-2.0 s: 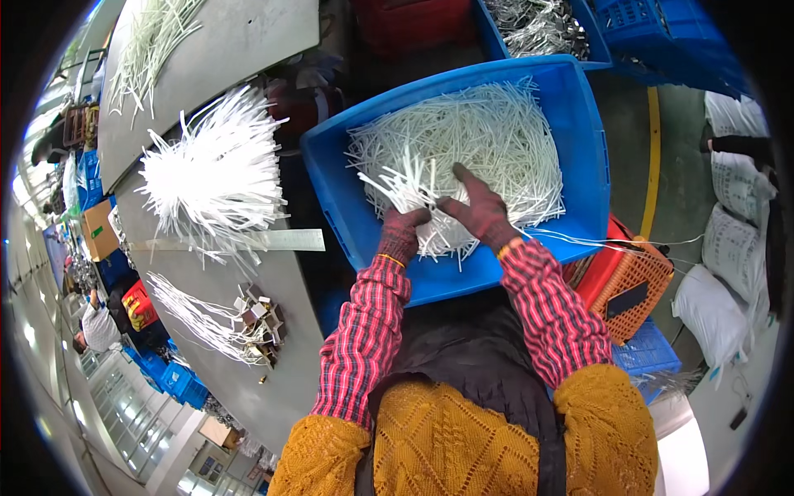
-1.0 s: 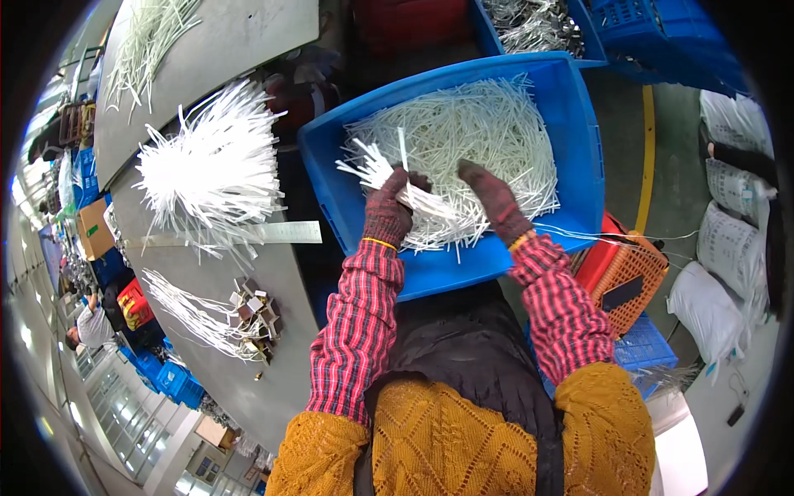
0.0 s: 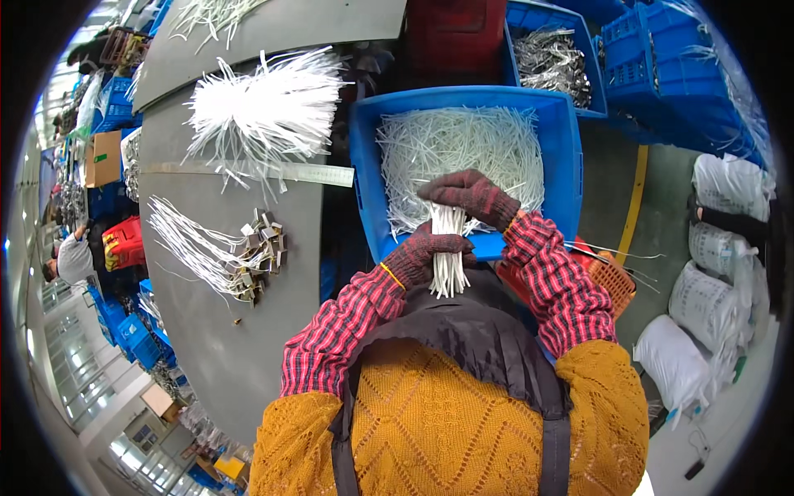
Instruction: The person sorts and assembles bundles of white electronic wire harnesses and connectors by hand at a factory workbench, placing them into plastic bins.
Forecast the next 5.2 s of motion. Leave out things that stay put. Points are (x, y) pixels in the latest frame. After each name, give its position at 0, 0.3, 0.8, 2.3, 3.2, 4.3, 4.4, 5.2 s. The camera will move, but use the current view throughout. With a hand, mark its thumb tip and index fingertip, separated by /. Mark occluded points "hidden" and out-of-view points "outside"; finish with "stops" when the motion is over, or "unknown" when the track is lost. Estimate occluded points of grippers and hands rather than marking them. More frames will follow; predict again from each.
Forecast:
bundle of short white sleeves: (448, 246) (447, 255) (386, 198) (270, 366) (283, 326) (243, 354) (243, 353) (248, 357)
white wire with connector: hidden hidden hidden (207, 311) (233, 334) (311, 336) (311, 339) (222, 342)
left hand: (460, 244)/(463, 223) (460, 253)/(468, 238) (388, 191)/(391, 168) (278, 360)/(280, 353) (286, 319)/(290, 314) (241, 343)/(244, 338) (244, 341)/(246, 337) (255, 350)/(257, 349)
right hand: (434, 197)/(424, 192) (434, 204)/(418, 191) (461, 168)/(417, 158) (268, 338)/(254, 334) (323, 346)/(318, 333) (506, 286)/(504, 274) (490, 295)/(485, 281) (261, 296)/(260, 288)

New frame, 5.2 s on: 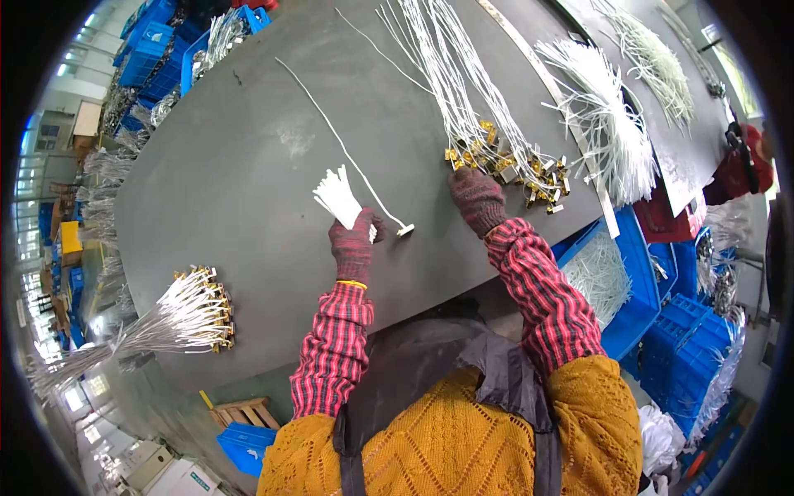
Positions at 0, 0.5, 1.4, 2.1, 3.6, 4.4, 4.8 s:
bundle of short white sleeves: (344, 205) (438, 205) (390, 199) (418, 202) (430, 205) (413, 203) (418, 203)
white wire with connector: hidden (473, 241) (495, 276) (370, 151) stops
white wire with connector: hidden hidden hidden hidden (536, 307) (492, 278) (390, 165)
left hand: (369, 209)/(370, 212) (462, 206)/(467, 208) (415, 194)/(418, 194) (435, 222)/(434, 227) (450, 199)/(458, 201) (440, 206)/(444, 206) (444, 219)/(445, 221)
right hand: (454, 184)/(456, 177) (519, 331)/(521, 321) (582, 378)/(584, 372) (448, 239)/(452, 220) (574, 387)/(577, 380) (565, 358)/(568, 347) (449, 236)/(459, 214)

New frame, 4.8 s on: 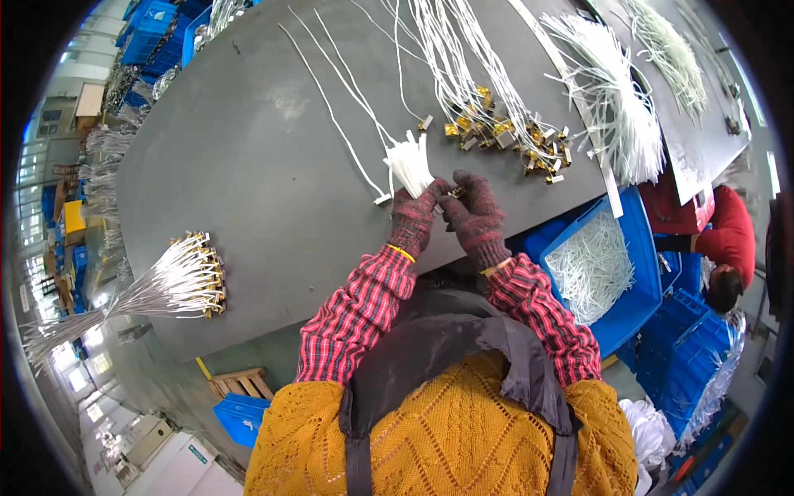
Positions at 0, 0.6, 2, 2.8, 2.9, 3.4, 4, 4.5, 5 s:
bundle of short white sleeves: (412, 169) (345, 159) (452, 185) (418, 168) (421, 168) (401, 173) (481, 150) (437, 147) (423, 144)
white wire with connector: (378, 124) (346, 107) stops
white wire with connector: (398, 56) (398, 88) (406, 146) (367, 101) stops
white wire with connector: hidden hidden hidden hidden (456, 115) (464, 120) (497, 127) (521, 257) (517, 259)
left hand: (438, 186)/(440, 188) (370, 162)/(374, 164) (474, 197)/(475, 204) (442, 176)/(445, 177) (444, 177)/(446, 179) (428, 184)/(428, 181) (505, 153)/(509, 160) (460, 143)/(468, 145) (445, 145)/(449, 147)
right hand: (443, 203)/(454, 181) (426, 170)/(418, 164) (488, 240)/(498, 214) (485, 196)/(491, 188) (490, 210)/(498, 189) (474, 219)/(460, 199) (523, 232)/(527, 219) (566, 375)/(569, 369) (579, 371)/(584, 366)

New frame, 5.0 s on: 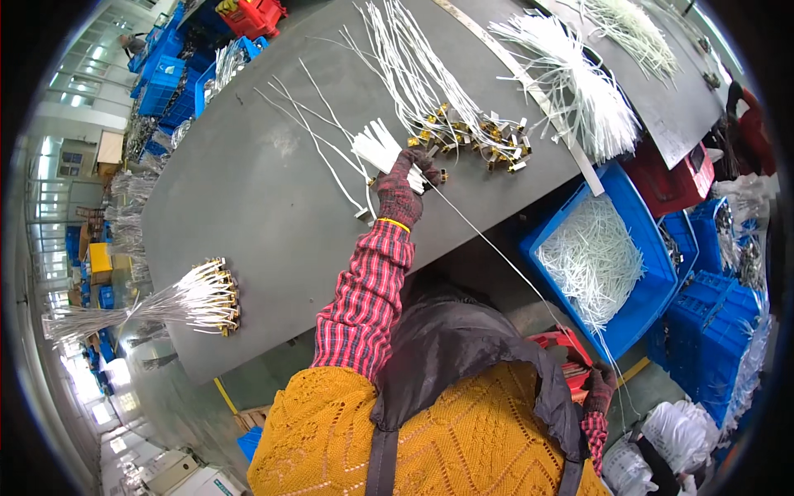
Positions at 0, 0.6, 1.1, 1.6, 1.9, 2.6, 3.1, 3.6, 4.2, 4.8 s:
bundle of short white sleeves: (388, 155) (341, 164) (398, 182) (371, 174) (453, 176) (421, 171) (413, 174) (373, 176) (458, 176) (444, 177)
white wire with connector: (498, 250) (465, 245) (373, 140) (357, 128) (356, 127) (356, 127) (356, 127) hidden hidden hidden
white wire with connector: hidden hidden hidden (449, 121) (449, 136) (523, 272) (503, 260) (372, 125) hidden hidden
white wire with connector: hidden hidden hidden hidden hidden hidden hidden hidden (472, 140) (534, 278)
left hand: (407, 152)/(413, 154) (359, 157)/(369, 159) (421, 187)/(426, 190) (396, 183)/(398, 184) (471, 191)/(474, 194) (437, 165)/(448, 168) (432, 171)/(442, 175) (391, 184)/(391, 193) (471, 180)/(477, 185) (460, 172)/(468, 176)
right hand: (595, 369)/(599, 363) (586, 354)/(591, 347) (434, 214)/(444, 190) (441, 187)/(448, 178) (456, 215)/(450, 210) (589, 380)/(593, 373) (580, 348)/(587, 335) (443, 194)/(443, 165) (466, 243)/(464, 231) (584, 370)/(588, 362)

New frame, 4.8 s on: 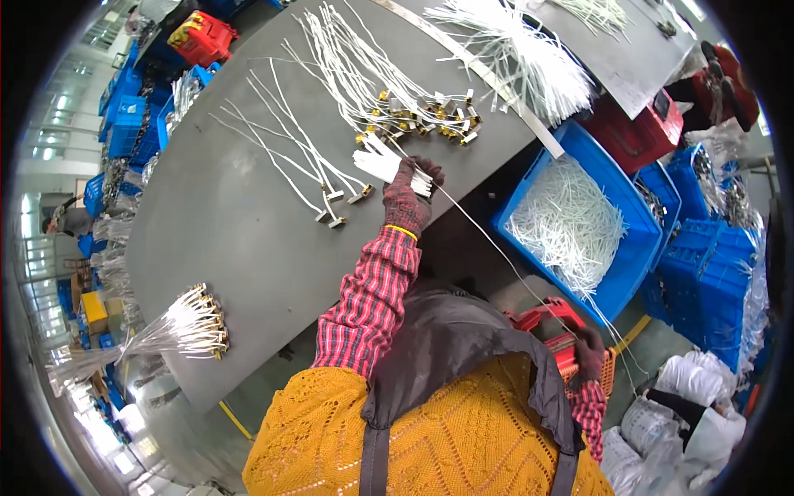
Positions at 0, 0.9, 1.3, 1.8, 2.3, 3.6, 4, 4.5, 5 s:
bundle of short white sleeves: (391, 166) (346, 172) (343, 175) (295, 203) (391, 203) (404, 161) (367, 156) (377, 170) (288, 188)
white wire with connector: (499, 249) (440, 232) (308, 140) (299, 135) (299, 135) (299, 135) hidden hidden hidden
white wire with connector: hidden hidden hidden hidden (393, 133) (484, 230) (487, 237) (419, 195) (298, 132)
left hand: (405, 158)/(415, 161) (365, 166)/(370, 169) (352, 193)/(348, 189) (316, 201)/(317, 194) (414, 211)/(418, 210) (420, 155)/(425, 159) (384, 146)/(394, 147) (395, 170)/(402, 174) (309, 186)/(315, 186)
right hand: (578, 336)/(582, 327) (560, 314)/(563, 302) (377, 197)/(374, 175) (446, 182)/(443, 173) (455, 180)/(456, 155) (567, 329)/(570, 322) (585, 353)/(589, 346) (509, 271)/(513, 252) (416, 176)/(415, 154)

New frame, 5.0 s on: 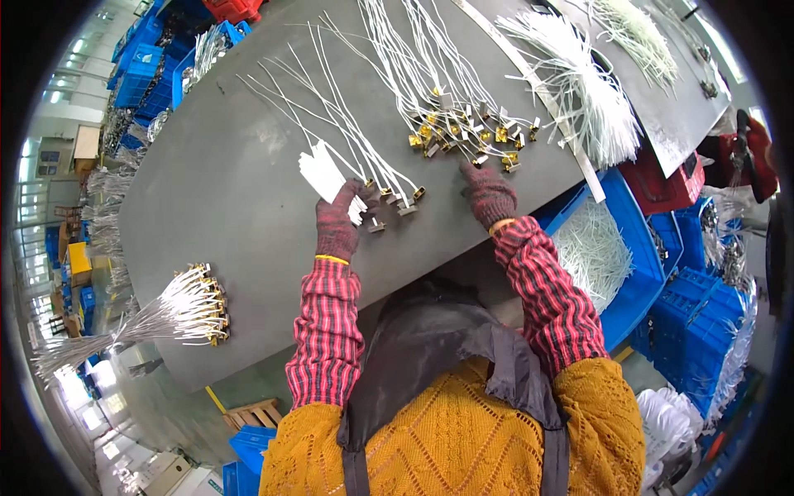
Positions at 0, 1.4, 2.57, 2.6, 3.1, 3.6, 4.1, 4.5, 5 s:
bundle of short white sleeves: (330, 181) (438, 179) (445, 169) (443, 167) (436, 185) (321, 190) (425, 165) (448, 162) (424, 160)
white wire with connector: (437, 99) (442, 144) (533, 280) (532, 280) (495, 250) (345, 126) hidden hidden hidden
white wire with connector: hidden hidden hidden hidden hidden (429, 107) (442, 149) (512, 240) (521, 265)
left hand: (356, 184)/(361, 184) (463, 187)/(465, 192) (471, 170)/(471, 173) (468, 169)/(468, 171) (467, 192)/(467, 192) (357, 195)/(358, 196) (454, 161)/(458, 167) (465, 160)/(471, 165) (451, 153)/(457, 155)
right hand: (465, 192)/(467, 168) (485, 231)/(482, 226) (577, 395)/(581, 388) (577, 394)/(581, 388) (549, 328)/(555, 313) (484, 174)/(494, 156) (485, 227)/(491, 216) (561, 359)/(563, 355) (578, 379)/(580, 375)

